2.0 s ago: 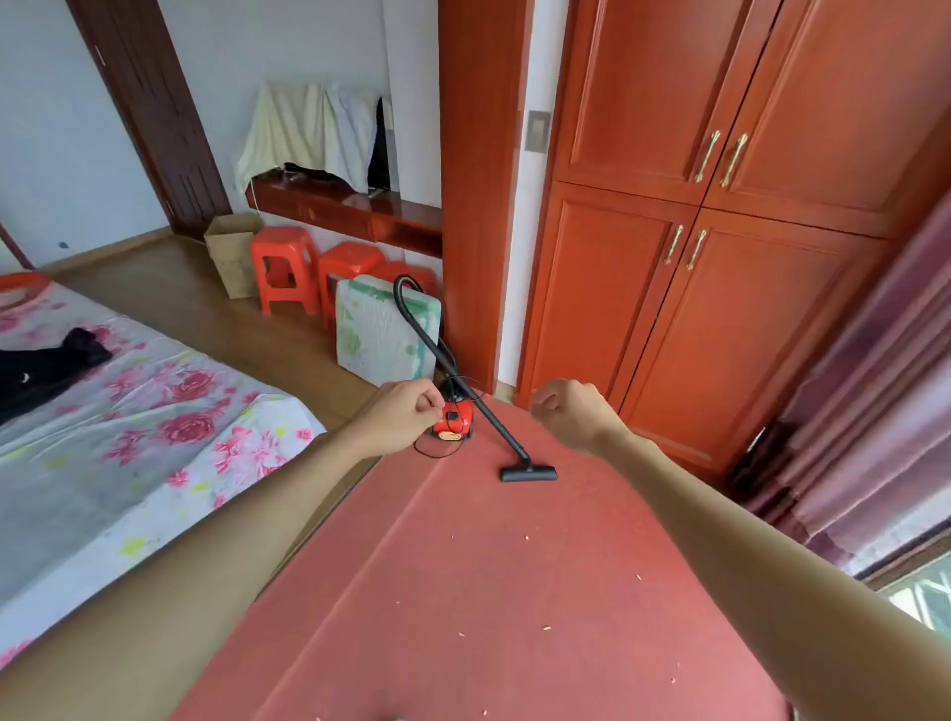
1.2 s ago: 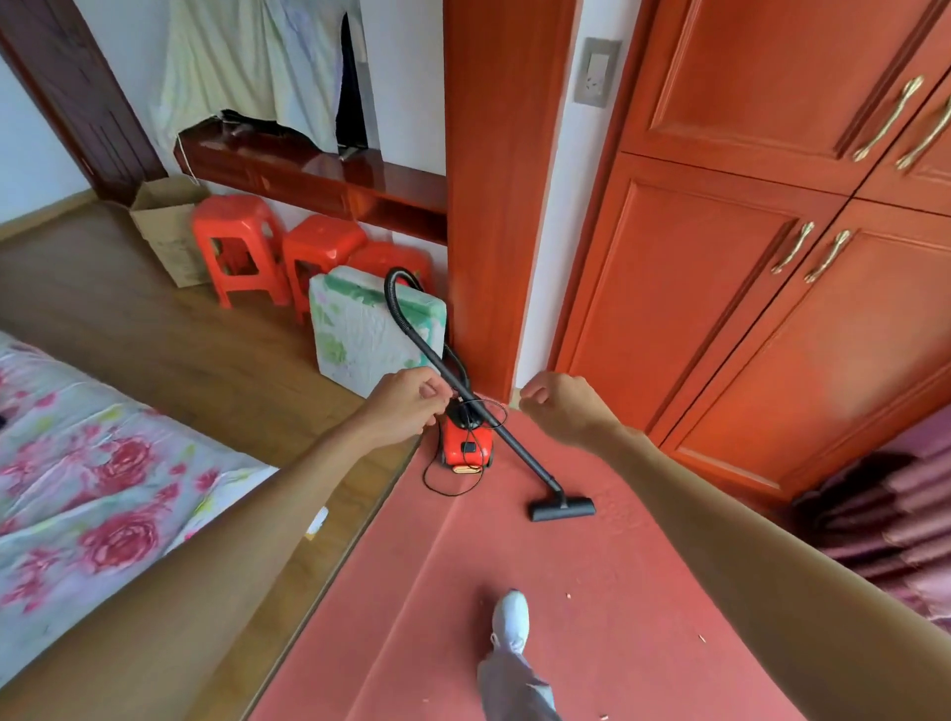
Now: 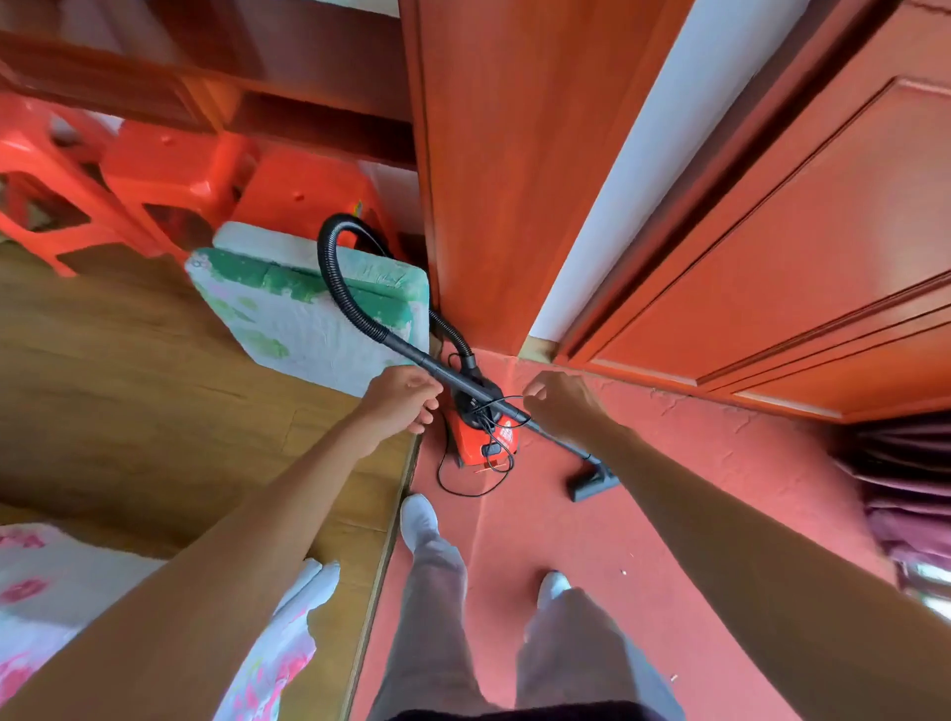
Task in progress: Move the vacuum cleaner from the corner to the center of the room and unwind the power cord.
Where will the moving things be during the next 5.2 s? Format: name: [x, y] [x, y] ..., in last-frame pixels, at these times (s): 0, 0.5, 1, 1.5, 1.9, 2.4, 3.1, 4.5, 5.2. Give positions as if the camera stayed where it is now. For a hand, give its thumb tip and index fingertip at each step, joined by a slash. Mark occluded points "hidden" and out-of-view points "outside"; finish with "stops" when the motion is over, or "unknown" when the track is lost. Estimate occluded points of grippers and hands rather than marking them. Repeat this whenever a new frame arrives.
black power cord with plug: [486, 434] [486, 434] [486, 434] [491, 423] [462, 462] [459, 512] [491, 514] [518, 510] [473, 470]
left hand: [436, 389]/[440, 396] [446, 399]/[451, 400] [463, 453]/[468, 453] [461, 442]/[468, 444] [442, 465]/[448, 464] [441, 465]/[436, 459] [447, 481]/[446, 483] [516, 481]/[526, 490] [474, 451]/[475, 449]
right hand: [535, 403]/[520, 409] [496, 422]/[494, 417] [487, 431]/[481, 407] [488, 428]/[492, 424] [464, 458]/[474, 456] [462, 494]/[460, 496] [500, 496]/[497, 513] [501, 463]/[501, 485] [510, 413]/[513, 391]

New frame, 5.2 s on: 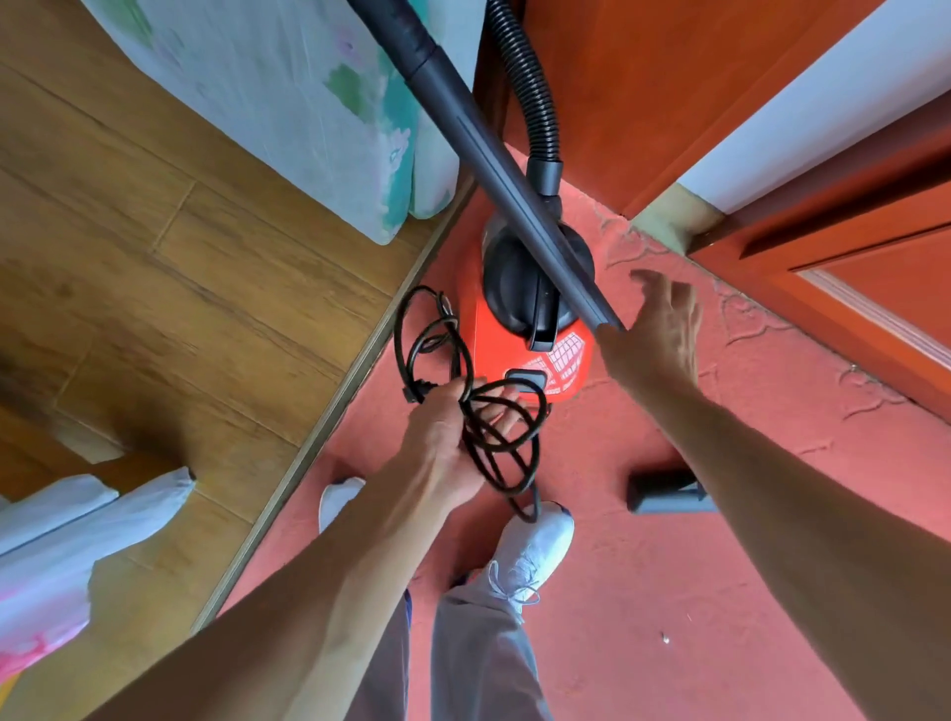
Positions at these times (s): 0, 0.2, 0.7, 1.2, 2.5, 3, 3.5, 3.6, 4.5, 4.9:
red canister vacuum cleaner: [532, 305] [532, 305] [529, 325] [524, 433] hidden hidden hidden hidden hidden hidden
black vacuum wand with hose and floor nozzle: [572, 282] [572, 279] [561, 286] [621, 321] hidden hidden hidden hidden hidden hidden
black power cord with plug: [475, 404] [515, 330] [535, 316] [539, 409] hidden hidden hidden hidden hidden hidden
left hand: [488, 387]/[493, 385] [521, 306]/[546, 305] [549, 294]/[564, 299] [551, 370]/[569, 394] unknown
right hand: [607, 326]/[634, 275] [563, 317]/[587, 281] [554, 309]/[565, 300] [653, 377]/[671, 362] unknown

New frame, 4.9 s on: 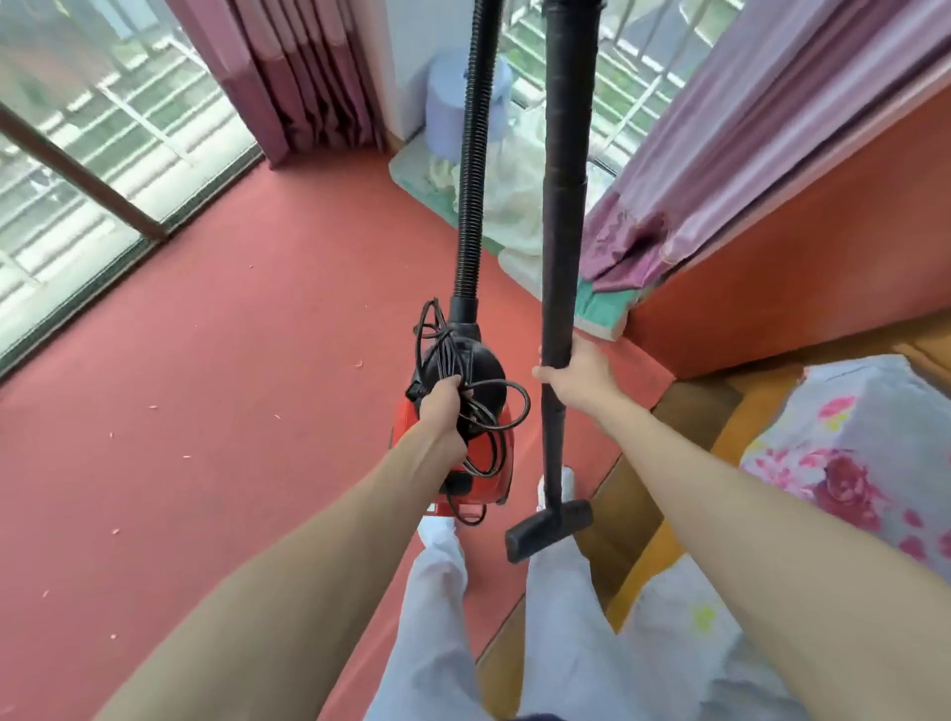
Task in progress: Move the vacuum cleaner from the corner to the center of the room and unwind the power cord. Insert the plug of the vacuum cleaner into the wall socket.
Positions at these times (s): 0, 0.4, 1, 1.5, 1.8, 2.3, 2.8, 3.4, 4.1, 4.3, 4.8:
red canister vacuum cleaner: [461, 419] [471, 402] [465, 412] stops
black vacuum wand with hose and floor nozzle: [557, 320] [497, 305] [465, 346] [448, 342] stops
black power cord with plug: [470, 394] [468, 374] [467, 405] [481, 439] [504, 465] [491, 478] [487, 490] [488, 489] outside outside outside
left hand: [465, 381]/[477, 386] [458, 365]/[468, 365] [460, 395]/[463, 394] [473, 438]/[477, 436] [495, 466]/[496, 469] [487, 482]/[494, 464] [493, 470]/[486, 492] [493, 492]/[505, 506] [829, 550]/[847, 557] outside outside
right hand: [531, 371]/[543, 354] [505, 339]/[510, 325] [478, 346]/[477, 337] [503, 407]/[498, 410] [500, 414]/[496, 411] [496, 452]/[492, 461] [510, 454]/[503, 461] [505, 491]/[497, 504] outside unknown

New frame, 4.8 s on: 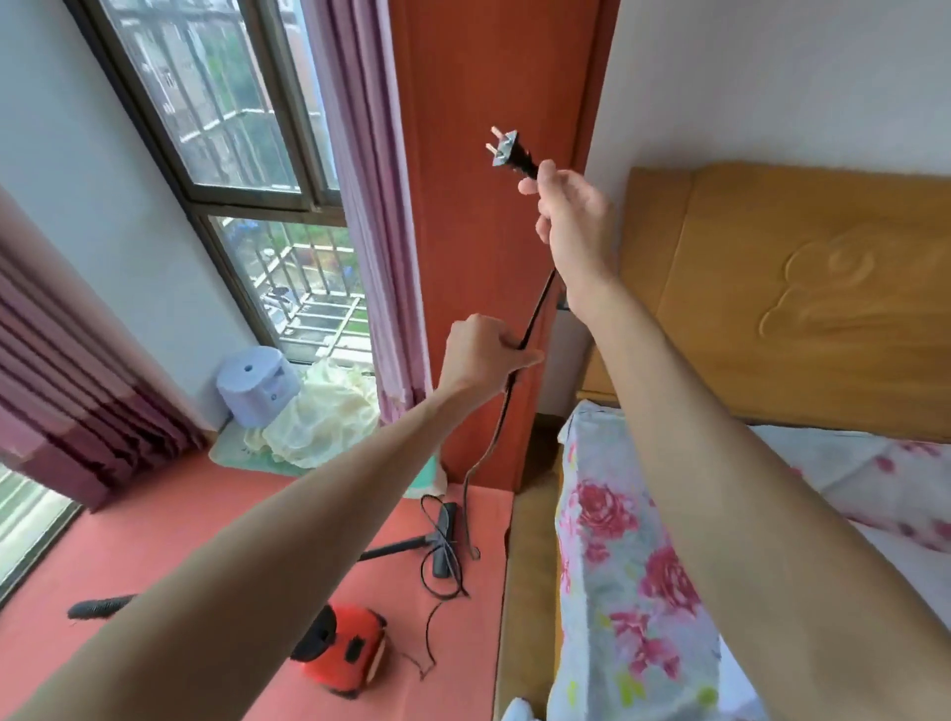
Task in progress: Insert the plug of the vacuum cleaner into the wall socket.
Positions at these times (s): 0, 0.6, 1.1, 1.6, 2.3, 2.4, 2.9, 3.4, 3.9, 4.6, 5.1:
black power cord with plug: [520, 349] [606, 358] [590, 339] [578, 348] [567, 308] [568, 308] [568, 308] [569, 300] [570, 301] [567, 319] [506, 542]
left hand: [539, 355]/[515, 367] [560, 326]/[575, 330] [577, 304]/[592, 298] [582, 298]/[589, 301] [557, 308]/[568, 303] [557, 309]/[568, 303] [556, 308]/[567, 302] [554, 311]/[562, 308] [563, 308]/[576, 302] [574, 349]/[581, 354] [350, 518]/[358, 525]
right hand: [549, 164]/[523, 191] [617, 277]/[605, 281] [600, 286]/[591, 297] [575, 298]/[566, 304] [566, 310]/[556, 309] [566, 312]/[558, 309] [568, 309]/[557, 312] [568, 304]/[567, 304] [569, 299]/[563, 308] [567, 354]/[566, 354] [415, 494]/[413, 498]

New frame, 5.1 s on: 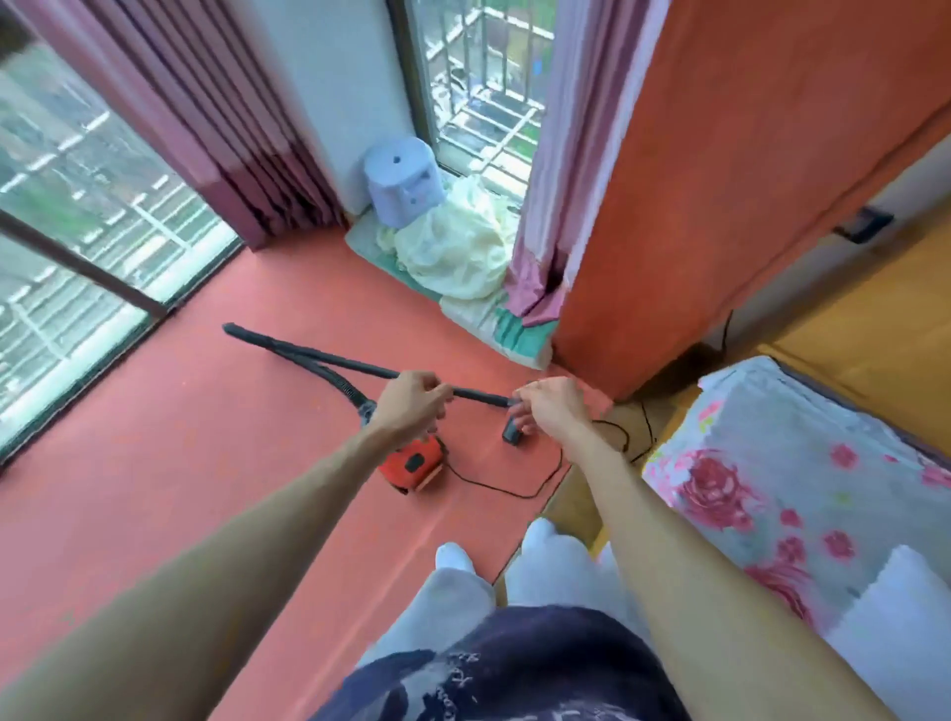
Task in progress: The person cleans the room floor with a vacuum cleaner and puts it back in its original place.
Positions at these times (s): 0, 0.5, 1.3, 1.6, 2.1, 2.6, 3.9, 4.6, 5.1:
left hand: [444, 395]/[449, 406] [199, 536]/[208, 540] [188, 452]/[193, 463] [236, 403]/[239, 413] [252, 402]/[255, 411] [366, 430]/[375, 427] [379, 415]/[386, 415] [172, 378]/[180, 382] [147, 288]/[157, 298]
right hand: [523, 398]/[518, 405] [381, 459]/[373, 461] [294, 454]/[297, 447] [332, 405]/[332, 404] [352, 439]/[364, 443] [373, 450]/[383, 448] [408, 445]/[405, 444] [245, 373]/[242, 377] [195, 319]/[182, 311]

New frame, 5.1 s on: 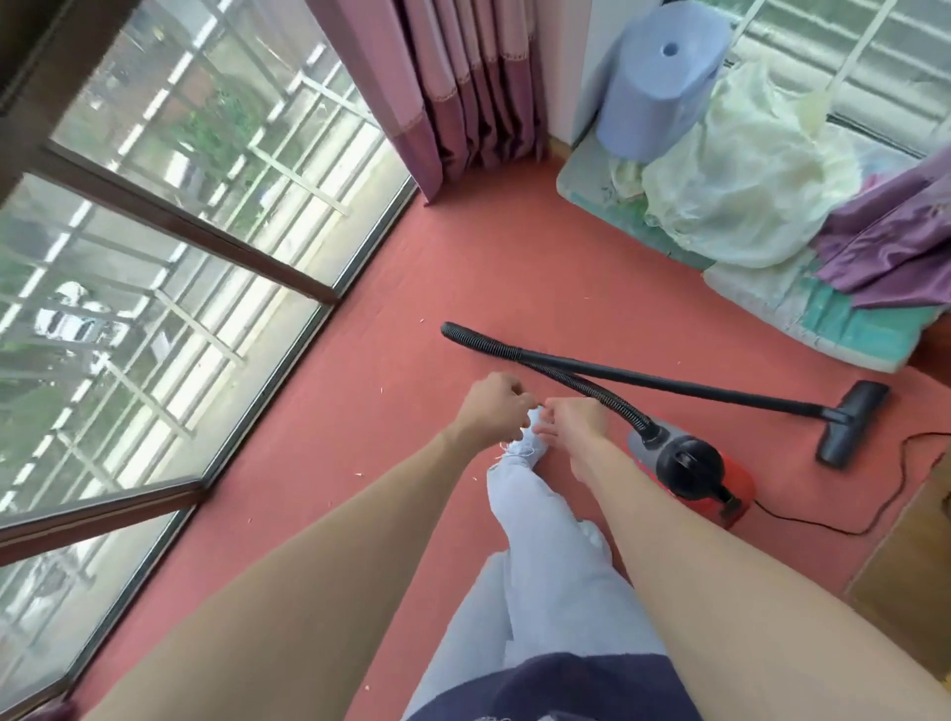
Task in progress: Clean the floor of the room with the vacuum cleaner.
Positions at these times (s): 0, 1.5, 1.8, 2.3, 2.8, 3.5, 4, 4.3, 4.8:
black vacuum wand with hose and floor nozzle: [676, 387] [657, 368] [682, 399] [689, 448] [675, 471] [653, 489] [691, 522] [710, 543] [772, 487]
left hand: [519, 402]/[527, 412] [458, 294]/[461, 309] [458, 303]/[460, 317] [536, 390]/[543, 413] [551, 525]/[562, 556] [542, 482]/[558, 510] [588, 629]/[597, 649] [653, 711]/outside [735, 595]/[755, 619]
right hand: [549, 416]/[545, 416] [554, 316]/[543, 317] [592, 364]/[568, 374] [641, 495]/[632, 496] [652, 589]/[644, 591] [613, 605]/[612, 612] [693, 683]/[672, 667] outside [878, 668]/[859, 654]

